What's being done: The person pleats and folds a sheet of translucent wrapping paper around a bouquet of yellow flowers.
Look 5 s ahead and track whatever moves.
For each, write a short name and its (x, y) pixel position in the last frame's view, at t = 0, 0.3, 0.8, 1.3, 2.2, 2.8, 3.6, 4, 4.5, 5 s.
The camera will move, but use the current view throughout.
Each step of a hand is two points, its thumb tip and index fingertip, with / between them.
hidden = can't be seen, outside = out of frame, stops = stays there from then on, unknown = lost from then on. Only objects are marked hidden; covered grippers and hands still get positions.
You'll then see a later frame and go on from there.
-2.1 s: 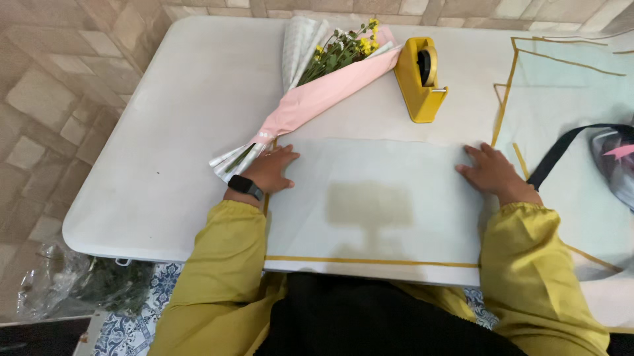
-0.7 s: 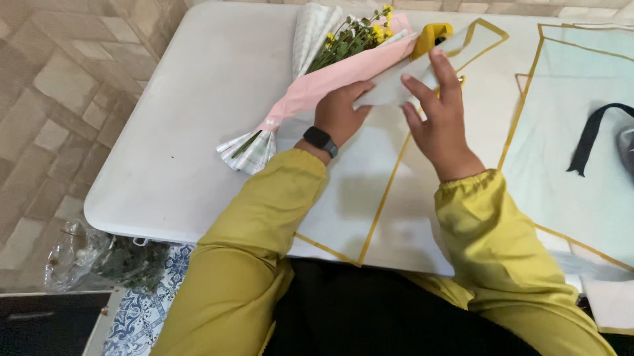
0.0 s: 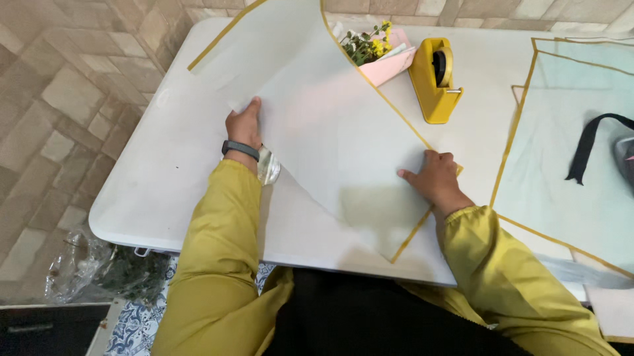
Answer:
translucent gold-edged wrapping sheet: (332, 129) (345, 153) (361, 156) (360, 152) (346, 121) (346, 148) (351, 160) (348, 157) (329, 126) (345, 117)
left hand: (259, 95)/(253, 100) (264, 108)/(257, 111) (279, 115)/(271, 122) (268, 114)/(263, 121) (243, 95)/(237, 99) (256, 107)/(239, 105) (270, 114)/(229, 105) (271, 106)/(236, 86) (271, 111)/(219, 93) (262, 101)/(229, 86)
right hand: (401, 173)/(428, 155) (425, 196)/(451, 151) (431, 185)/(456, 156) (441, 182)/(457, 148) (456, 138)/(455, 138) (443, 162)/(445, 161) (438, 176)/(438, 176) (429, 159)/(426, 149) (375, 124)/(393, 95) (415, 92)/(413, 99)

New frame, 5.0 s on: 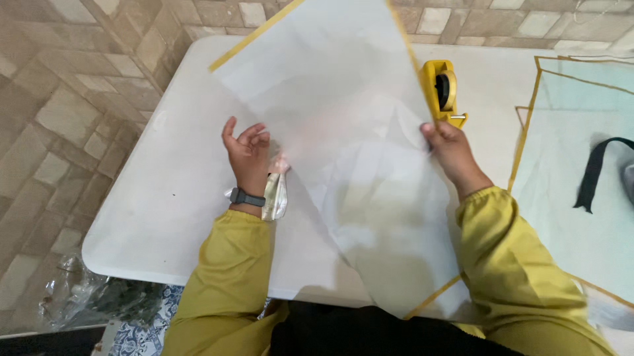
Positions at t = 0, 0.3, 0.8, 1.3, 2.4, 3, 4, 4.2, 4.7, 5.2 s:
translucent gold-edged wrapping sheet: (352, 148) (475, 136) (527, 172) (534, 161) (516, 200) (490, 210) (460, 213) (446, 211) (433, 212) (497, 167)
left hand: (266, 135)/(232, 120) (304, 165)/(289, 149) (348, 171)/(344, 153) (436, 249)/(448, 222) (425, 240)/(421, 220) (384, 258)/(401, 228) (332, 252)/(352, 203) (360, 209)/(355, 179) (358, 190)/(359, 163) (329, 147)/(343, 153)
right hand: (424, 125)/(422, 132) (533, 137)/(526, 142) (585, 177)/(581, 189) (580, 178)/(574, 190) (581, 199)/(607, 212) (599, 183)/(621, 201) (606, 203)/(631, 199) (596, 214)/(605, 198) (556, 166)/(555, 169) outside

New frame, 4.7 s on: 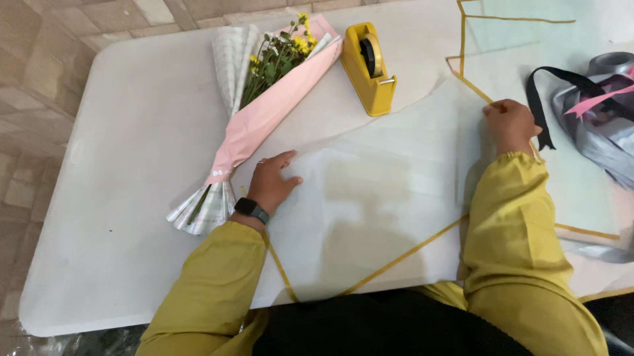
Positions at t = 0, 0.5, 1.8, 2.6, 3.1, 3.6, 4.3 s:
translucent gold-edged wrapping sheet: (381, 183) (411, 132) (299, 166) (291, 120) (284, 122) (277, 125) (281, 127)
left hand: (300, 180)/(295, 151) (219, 155)/(236, 158) (327, 251)/(336, 213) (318, 195)/(312, 192) (296, 175)/(296, 155) (301, 178)/(297, 169) (297, 177)/(294, 179)
right hand: (487, 109)/(488, 112) outside (417, 234)/(384, 218) (352, 175)/(370, 180) (365, 158)/(380, 165) (369, 160)/(380, 159) (370, 176)/(384, 170)

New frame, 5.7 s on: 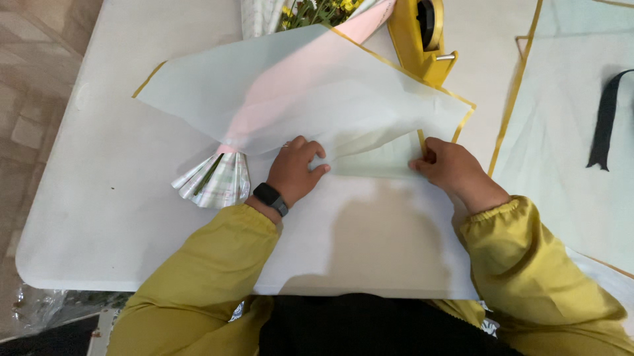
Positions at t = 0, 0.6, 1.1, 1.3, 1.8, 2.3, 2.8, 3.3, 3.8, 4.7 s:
left hand: (324, 167)/(320, 159) (327, 171)/(327, 164) (326, 169)/(325, 162) (321, 170)/(315, 159) (327, 174)/(318, 154) (326, 175)/(328, 159) (326, 177)/(327, 165) (321, 175)/(324, 153) (324, 175)/(318, 177) (349, 186)/(347, 165)
right hand: (417, 167)/(427, 165) (379, 178)/(374, 174) (373, 189)/(360, 167) (365, 206)/(358, 174) (373, 179)/(376, 177) (392, 173)/(387, 151) (393, 173)/(391, 162) (399, 169)/(408, 125) (383, 188)/(380, 182) (392, 169)/(389, 168)

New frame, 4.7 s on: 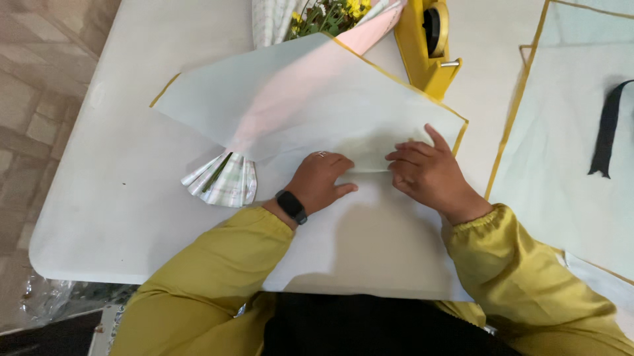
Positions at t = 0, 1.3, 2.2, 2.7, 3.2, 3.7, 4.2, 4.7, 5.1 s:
translucent gold-edged wrapping sheet: (312, 107) (316, 39) (285, 33) (395, 95) (395, 106) (400, 108) (404, 97) (407, 98) (415, 116)
left hand: (353, 187)/(352, 166) (328, 79)/(327, 49) (258, 80)/(248, 36) (333, 168)/(331, 174) (341, 169)/(342, 169) (335, 205)/(345, 170) (317, 172)/(329, 163) (312, 168)/(315, 155) (319, 187)/(318, 174)
right hand: (396, 171)/(393, 170) (348, 194)/(396, 142) (455, 94)/(455, 75) (527, 138)/(511, 100) (371, 180)/(365, 173) (376, 182)/(369, 178) (390, 179)/(379, 173) (401, 174)/(399, 169) (408, 181)/(407, 178)

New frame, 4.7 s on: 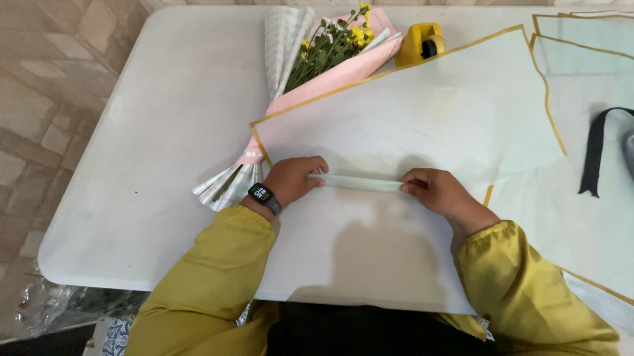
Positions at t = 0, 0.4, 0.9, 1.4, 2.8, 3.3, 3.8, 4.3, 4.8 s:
translucent gold-edged wrapping sheet: (411, 121) (419, 137) (424, 133) (423, 132) (424, 134) (425, 135) (425, 136) (420, 138) (419, 139)
left hand: (321, 184)/(324, 171) (328, 201)/(326, 189) (322, 198)/(321, 184) (315, 199)/(311, 184) (399, 197)/(393, 193) (383, 198)/(378, 192) (365, 213)/(366, 192) (344, 219)/(340, 202) (344, 215)/(338, 210)
right hand: (405, 191)/(403, 186) (412, 198)/(411, 195) (422, 202)/(419, 202) (434, 204)/(425, 201) (430, 208)/(431, 207) (436, 208)/(434, 207) (438, 210)/(436, 208) stops

